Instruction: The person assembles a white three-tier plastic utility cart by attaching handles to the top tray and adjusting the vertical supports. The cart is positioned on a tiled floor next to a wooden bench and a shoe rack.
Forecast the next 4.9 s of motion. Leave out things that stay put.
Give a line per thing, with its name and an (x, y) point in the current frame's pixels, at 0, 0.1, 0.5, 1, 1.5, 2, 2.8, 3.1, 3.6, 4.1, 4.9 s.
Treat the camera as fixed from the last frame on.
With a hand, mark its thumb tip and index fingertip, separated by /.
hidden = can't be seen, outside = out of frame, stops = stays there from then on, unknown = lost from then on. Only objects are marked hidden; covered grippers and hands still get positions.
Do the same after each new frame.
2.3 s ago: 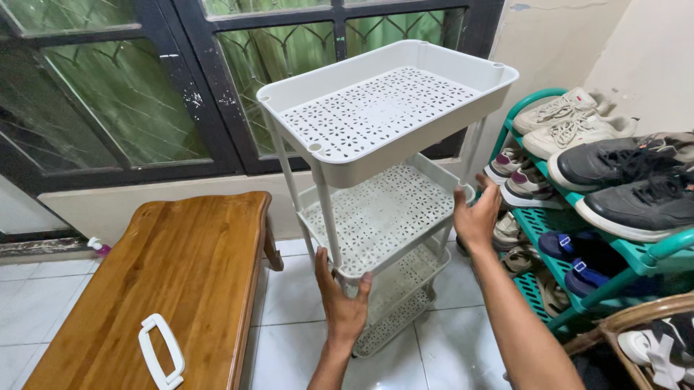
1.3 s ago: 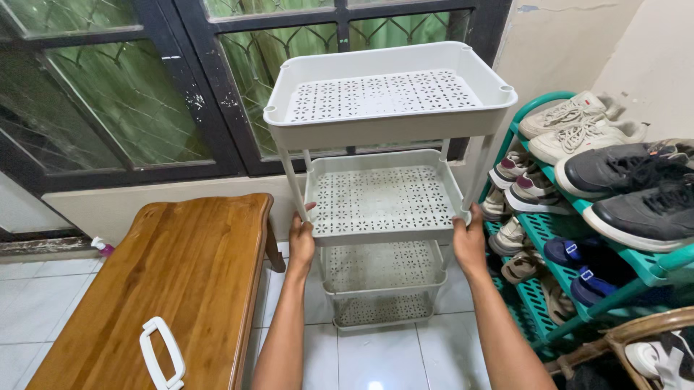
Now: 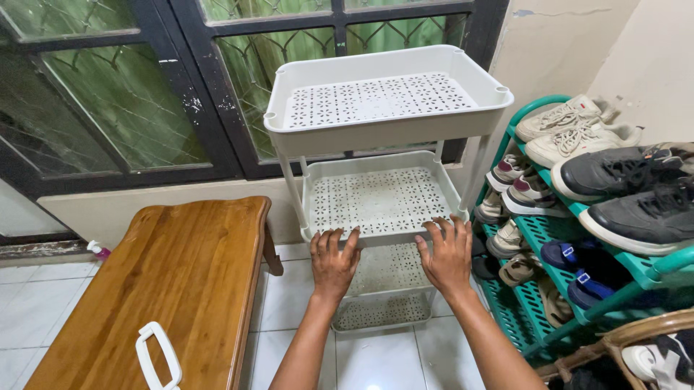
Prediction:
left hand: (356, 249)/(357, 230) (357, 250)/(357, 229) (359, 251)/(357, 231) (358, 252)/(355, 232) (359, 254)/(354, 235) (358, 254)/(353, 233) (343, 247)/(337, 226) (376, 264)/(353, 233) (465, 249)/(453, 224) (460, 256)/(443, 241) (347, 261)/(342, 256)
right hand: (418, 239)/(426, 223) (418, 239)/(426, 223) (417, 238)/(426, 224) (419, 237)/(427, 225) (418, 239)/(426, 227) (418, 238)/(426, 226) (405, 249)/(413, 236) (471, 214)/(475, 214) (450, 200)/(447, 197) (449, 218)/(453, 209) (421, 248)/(447, 242)

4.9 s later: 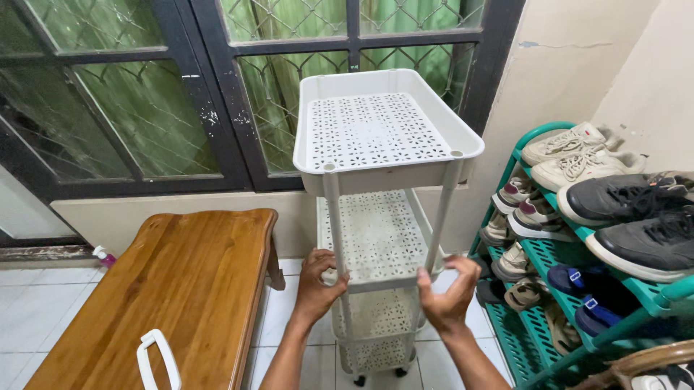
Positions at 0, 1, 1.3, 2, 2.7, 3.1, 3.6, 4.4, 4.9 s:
white plastic utility cart: (375, 222) (385, 220) (381, 222) (391, 217) stops
white plastic handle: (169, 358) (169, 358) (169, 358) (169, 358) (169, 358) (198, 324) (221, 304) (216, 273) (276, 309)
white plastic handle: (145, 369) (145, 369) (145, 369) (145, 369) (155, 346) (193, 322) (185, 320) (201, 333) (201, 333)
left hand: (347, 278)/(342, 272) (352, 265)/(347, 260) (352, 273)/(336, 260) (204, 332)/(181, 314) (200, 356)/(180, 350) (234, 343)/(217, 334) (243, 342)/(210, 326) (209, 251)/(215, 242) (253, 292)/(263, 279)
right hand: (422, 268)/(448, 263) (418, 258)/(423, 263) (412, 264)/(438, 250) (226, 312)/(225, 280) (203, 353)/(209, 346) (228, 328)/(233, 333) (246, 316)/(251, 317) (287, 274)/(281, 270) (357, 301)/(349, 286)

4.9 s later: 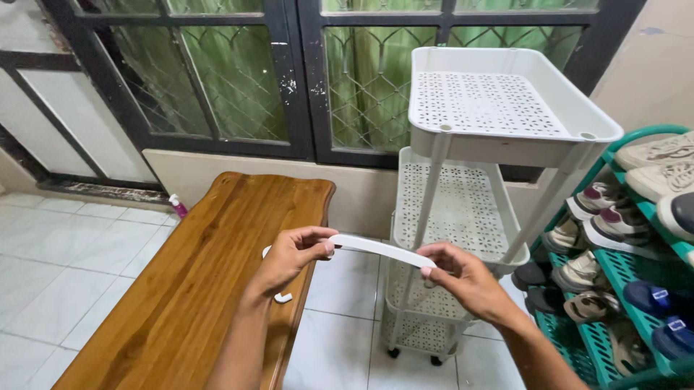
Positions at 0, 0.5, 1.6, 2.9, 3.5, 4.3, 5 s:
white plastic handle: (382, 248) (536, 107) (544, 102) (556, 102) (553, 100) (544, 100) (545, 102)
left hand: (331, 244)/(338, 235) (438, 124)/(446, 102) (449, 129)/(448, 108) (450, 142)/(454, 100) stops
right hand: (425, 271)/(417, 257) (612, 127)/(604, 106) (594, 124)/(594, 104) (572, 160)/(600, 106) (562, 152)/(595, 107) stops

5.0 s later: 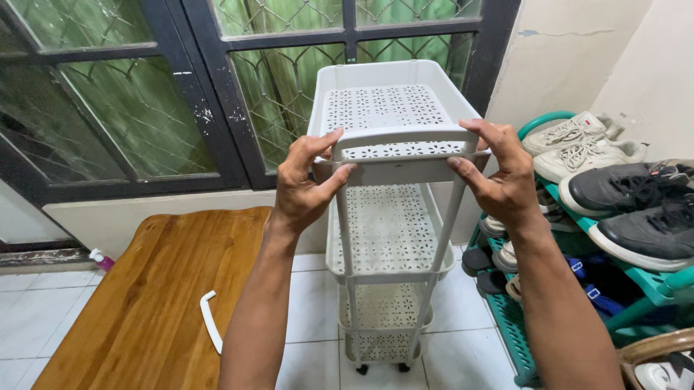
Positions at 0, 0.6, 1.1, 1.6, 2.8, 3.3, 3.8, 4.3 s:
white plastic utility cart: (389, 222) (393, 226) (395, 226) (400, 223) (393, 225) (393, 225) (391, 229) (389, 236)
white plastic handle: (404, 133) (411, 132) (410, 132) (430, 129) (411, 132) (411, 130) (380, 132) (334, 126)
left hand: (352, 170)/(341, 134) (375, 122)/(356, 143) (381, 59)/(394, 64) (501, 44)/(488, 17) (368, 113)/(378, 107) (367, 115)/(354, 137) (320, 108)/(323, 116) (285, 96)/(295, 103)
right hand: (450, 162)/(466, 122) (453, 162)/(472, 119) (454, 164)/(471, 122) (454, 163)/(500, 128) (439, 52)/(436, 59) (504, 100)/(470, 120) (478, 170)/(462, 155) (421, 184)/(417, 152)

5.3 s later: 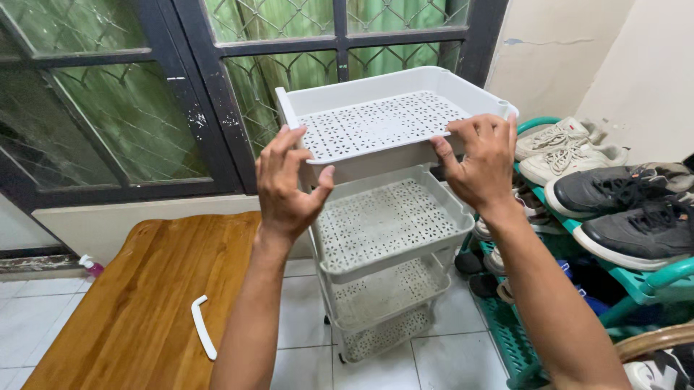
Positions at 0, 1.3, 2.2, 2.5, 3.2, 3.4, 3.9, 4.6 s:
white plastic handle: (287, 109) (278, 101) (305, 72) (311, 71) (309, 67) (311, 70) (357, 57) (366, 60)
left hand: (327, 170)/(310, 162) (318, 174)/(280, 142) (293, 152)/(284, 114) (288, 145)/(279, 108) (444, 203)/(408, 170) (432, 203)/(399, 172) (368, 198)/(334, 156) (339, 191)/(306, 146)
right hand: (434, 141)/(448, 130) (528, 124)/(499, 128) (474, 156)/(459, 159) (442, 173)/(430, 155) (506, 115)/(483, 121) (501, 120)/(479, 122) (478, 152)/(469, 141) (442, 164)/(444, 149)

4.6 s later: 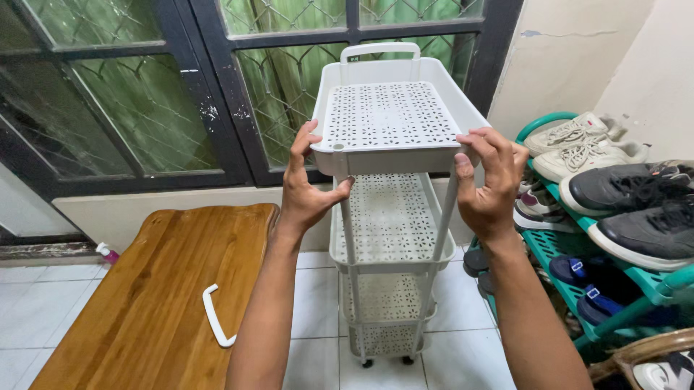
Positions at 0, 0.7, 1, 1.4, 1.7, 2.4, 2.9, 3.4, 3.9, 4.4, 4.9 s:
white plastic handle: (213, 319) (213, 319) (222, 315) (210, 312) (219, 294) (136, 244) (339, 143) (412, 126) (412, 126) (420, 128) (435, 128)
left hand: (351, 182)/(319, 135) (266, 266)/(249, 244) (247, 302)/(230, 300) (235, 325)/(225, 329) (225, 314)/(220, 309) (138, 256)/(141, 236) (308, 149)/(311, 130) (354, 143)/(356, 124) (357, 148)/(357, 128) stops
right hand: (457, 156)/(461, 140) (293, 261)/(286, 238) (273, 271)/(271, 246) (263, 309)/(263, 285) (271, 271)/(271, 269) (255, 213)/(246, 196) (441, 115)/(430, 93) (479, 115)/(469, 96) (477, 119)/(467, 100) (487, 131)/(480, 109) (469, 172)/(484, 113)

